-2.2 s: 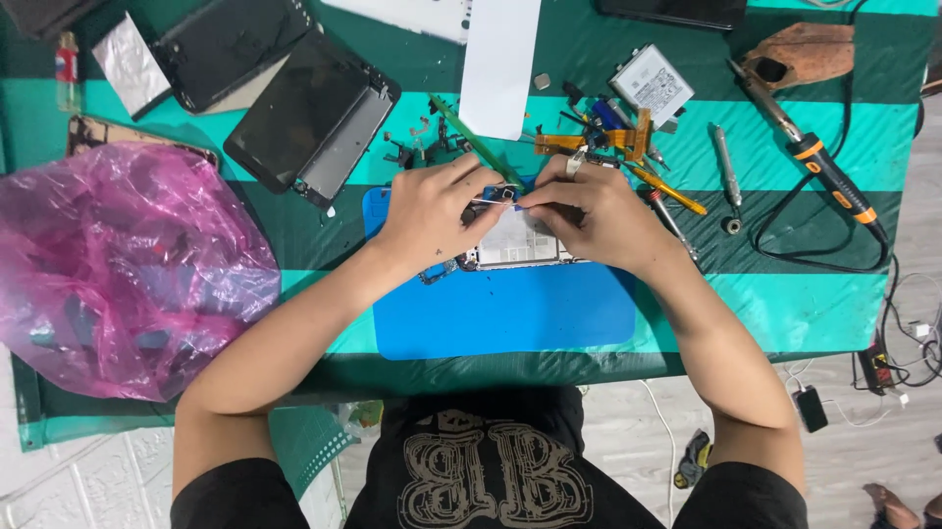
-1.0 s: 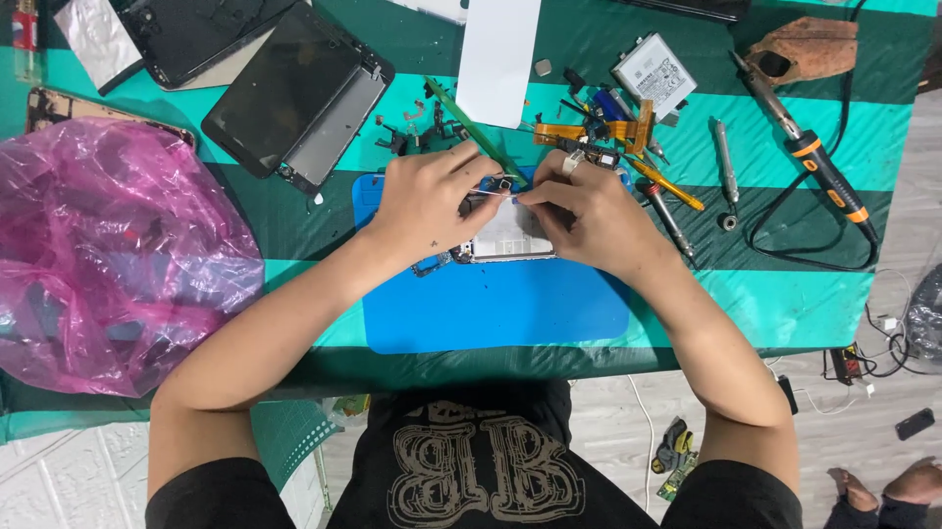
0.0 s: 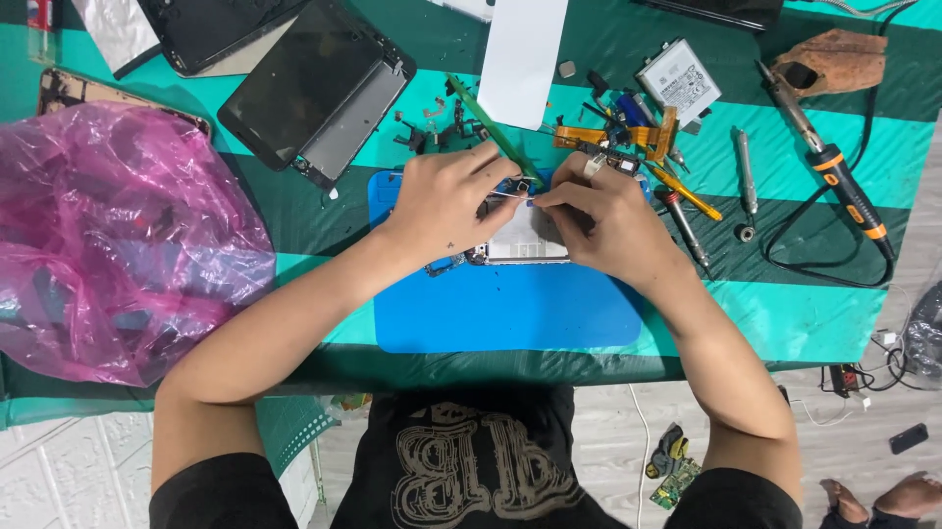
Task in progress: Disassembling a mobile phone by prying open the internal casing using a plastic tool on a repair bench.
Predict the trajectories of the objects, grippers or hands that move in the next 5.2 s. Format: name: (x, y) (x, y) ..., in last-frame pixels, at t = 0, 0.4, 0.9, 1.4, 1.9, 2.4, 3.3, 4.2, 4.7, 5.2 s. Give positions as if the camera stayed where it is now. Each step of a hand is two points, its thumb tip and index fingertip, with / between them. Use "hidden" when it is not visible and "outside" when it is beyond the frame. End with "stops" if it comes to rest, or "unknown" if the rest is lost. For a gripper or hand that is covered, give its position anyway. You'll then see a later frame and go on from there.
blue plastic pry tool: (534, 201) (538, 201) (533, 203) (542, 205) (534, 203) (538, 203) hidden hidden (588, 200) (593, 178)
right hand: (550, 203)/(539, 206) (553, 205)/(544, 207) (544, 201)/(536, 206) (551, 203)/(541, 202) (544, 205)/(535, 207) (549, 201)/(540, 198) (548, 211)/(544, 214) (550, 216)/(547, 218) (556, 206)/(557, 202) (567, 185)/(566, 183)

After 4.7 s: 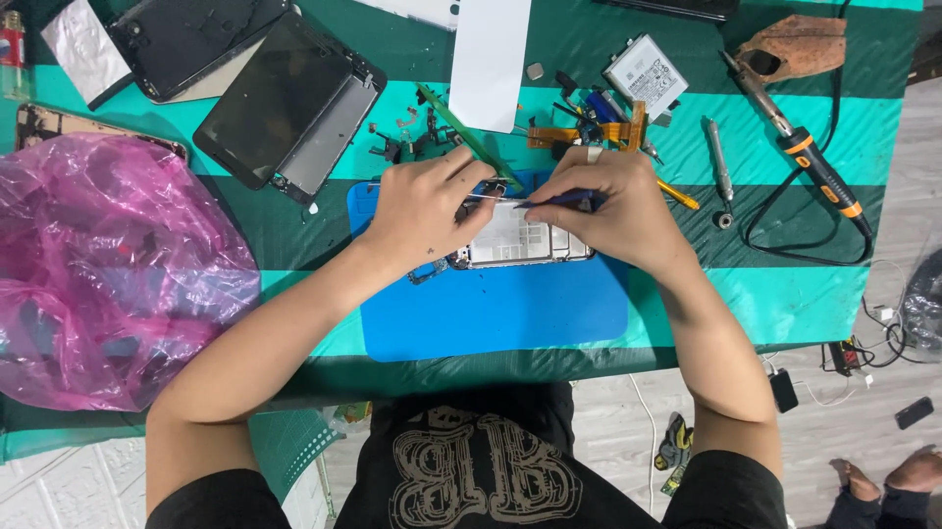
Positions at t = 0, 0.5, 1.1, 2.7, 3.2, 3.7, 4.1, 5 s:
blue plastic pry tool: (562, 198) (566, 176) (554, 184) (567, 156) stops
thin metal tweezers: (469, 195) (477, 199) (476, 226) (459, 175) (438, 165) stops
left hand: (491, 188)/(490, 178) (499, 198)/(494, 189) (499, 200)/(501, 205) (477, 177)/(499, 148) outside outside (418, 205)/(450, 227) (375, 230)/(414, 259)
right hand: (531, 207)/(532, 202) (541, 185)/(541, 183) (524, 193)/(526, 191) (557, 185)/(556, 102) (557, 181)/(554, 103) (553, 186)/(544, 109) (557, 182)/(551, 106) (553, 180)/(550, 105)

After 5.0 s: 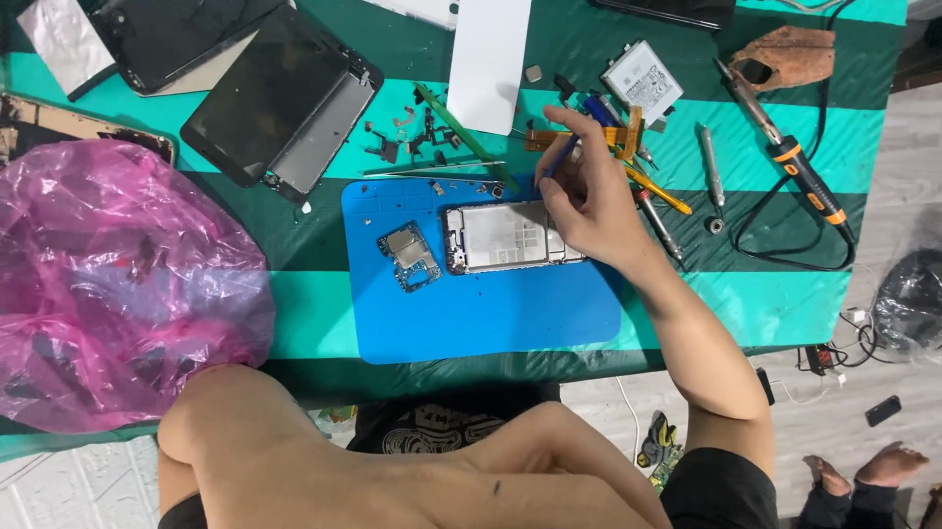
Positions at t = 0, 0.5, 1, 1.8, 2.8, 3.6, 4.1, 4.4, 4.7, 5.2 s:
blue plastic pry tool: (559, 160) (557, 158) (556, 159) hidden hidden hidden (607, 186) (609, 181) (607, 182) (632, 170)
tiny pale phone component: hidden hidden hidden hidden hidden (565, 184) (565, 196) (565, 192) (563, 193) (567, 163)
left hand: (368, 233)/(407, 262) (334, 224)/(381, 259) unknown
right hand: (548, 184)/(547, 110) (547, 185)/(546, 110) (539, 178)/(544, 114) (567, 198)/(547, 198) (504, 223)/(497, 220) (558, 179)/(571, 181) (554, 187)/(570, 189) (553, 192)/(568, 191) (555, 193)/(569, 192) (572, 169)/(576, 152)

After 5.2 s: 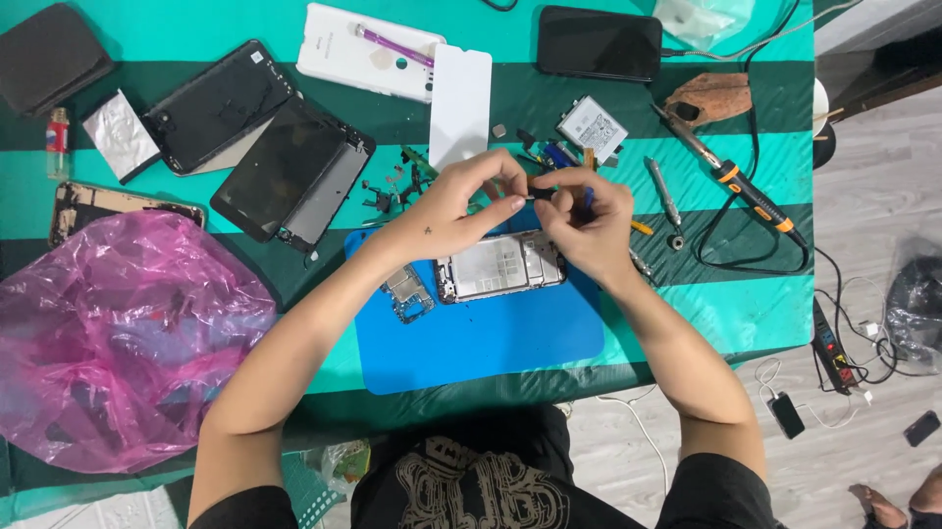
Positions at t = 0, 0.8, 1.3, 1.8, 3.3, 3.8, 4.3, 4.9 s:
blue plastic pry tool: (587, 198) (583, 200) (567, 202) (565, 201) (562, 195) (569, 192) stops
left hand: (522, 200)/(526, 199) (520, 200)/(524, 199) (523, 210)/(526, 217) (514, 206)/(514, 208) (524, 201)/(519, 176) (518, 186)/(513, 162) (520, 188)/(516, 172) (519, 192)/(515, 163)
right hand: (538, 202)/(538, 187) (531, 205)/(535, 202) (526, 215)/(527, 212) (525, 209)/(526, 207) (526, 204)/(524, 203) (531, 196)/(525, 191) (526, 200)/(526, 196) (533, 192)/(532, 191)

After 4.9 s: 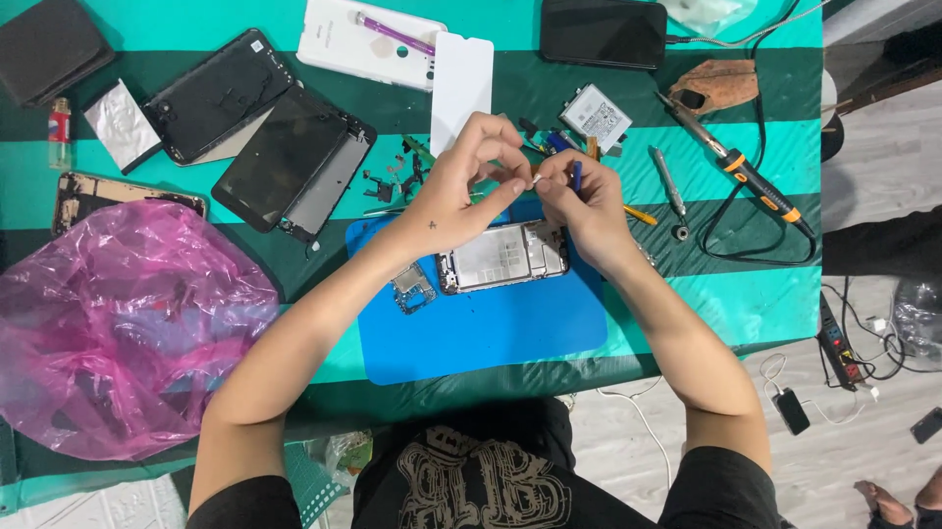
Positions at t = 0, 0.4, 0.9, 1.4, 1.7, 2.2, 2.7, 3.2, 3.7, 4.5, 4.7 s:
blue plastic pry tool: (577, 178) (576, 179) (572, 183) (580, 201) (576, 208) (576, 214) (578, 210) (585, 202) (581, 206) (585, 200) (584, 194)
tiny pale phone component: (533, 181) (531, 178) (525, 183) (523, 181) (525, 184) (526, 198) (526, 192) (527, 200) (529, 204) (531, 197) hidden
left hand: (520, 179)/(516, 149) (519, 181)/(516, 116) (514, 189)/(518, 117) (519, 185)/(511, 130) (517, 189)/(511, 130) (521, 199)/(525, 158) (521, 193)/(527, 164) (522, 201)/(526, 172) (522, 201)/(523, 164) (523, 195)/(529, 168) (531, 190)/(542, 188)
right hand: (536, 181)/(534, 180) (534, 183)/(534, 179) (528, 188)/(530, 183) (522, 185)/(525, 181) (525, 182)/(522, 184) (532, 191)/(530, 201) (530, 186)/(528, 195) (532, 196)/(532, 204) (533, 194)/(533, 204) (534, 193)/(535, 198) (533, 190)/(537, 193)

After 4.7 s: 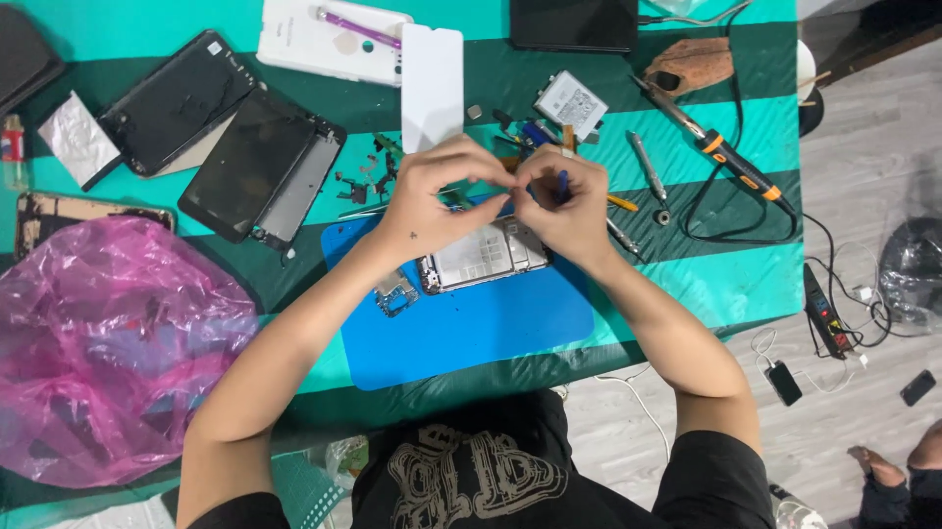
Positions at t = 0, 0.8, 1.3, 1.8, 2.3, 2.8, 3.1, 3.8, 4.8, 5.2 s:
blue plastic pry tool: (562, 185) (530, 206) (487, 211) (480, 207) (479, 208) (480, 210) (486, 203) (478, 205) (483, 199) (481, 209)
left hand: (507, 185)/(517, 183) (432, 189)/(433, 199) (417, 212)/(424, 217) (456, 292)/(438, 235) (454, 292)/(439, 236) (455, 292)/(442, 235) (453, 293)/(441, 235) (452, 291)/(439, 234) (455, 295)/(447, 226) (456, 296)/(447, 226)
right hand: (510, 184)/(514, 187) (533, 166)/(510, 209) (486, 200)/(477, 218) (472, 197)/(469, 211) (469, 199)/(469, 217) (469, 203)/(471, 218) (479, 188)/(475, 205) (466, 209)/(449, 184) (466, 212)/(462, 177) (463, 221)/(461, 192)

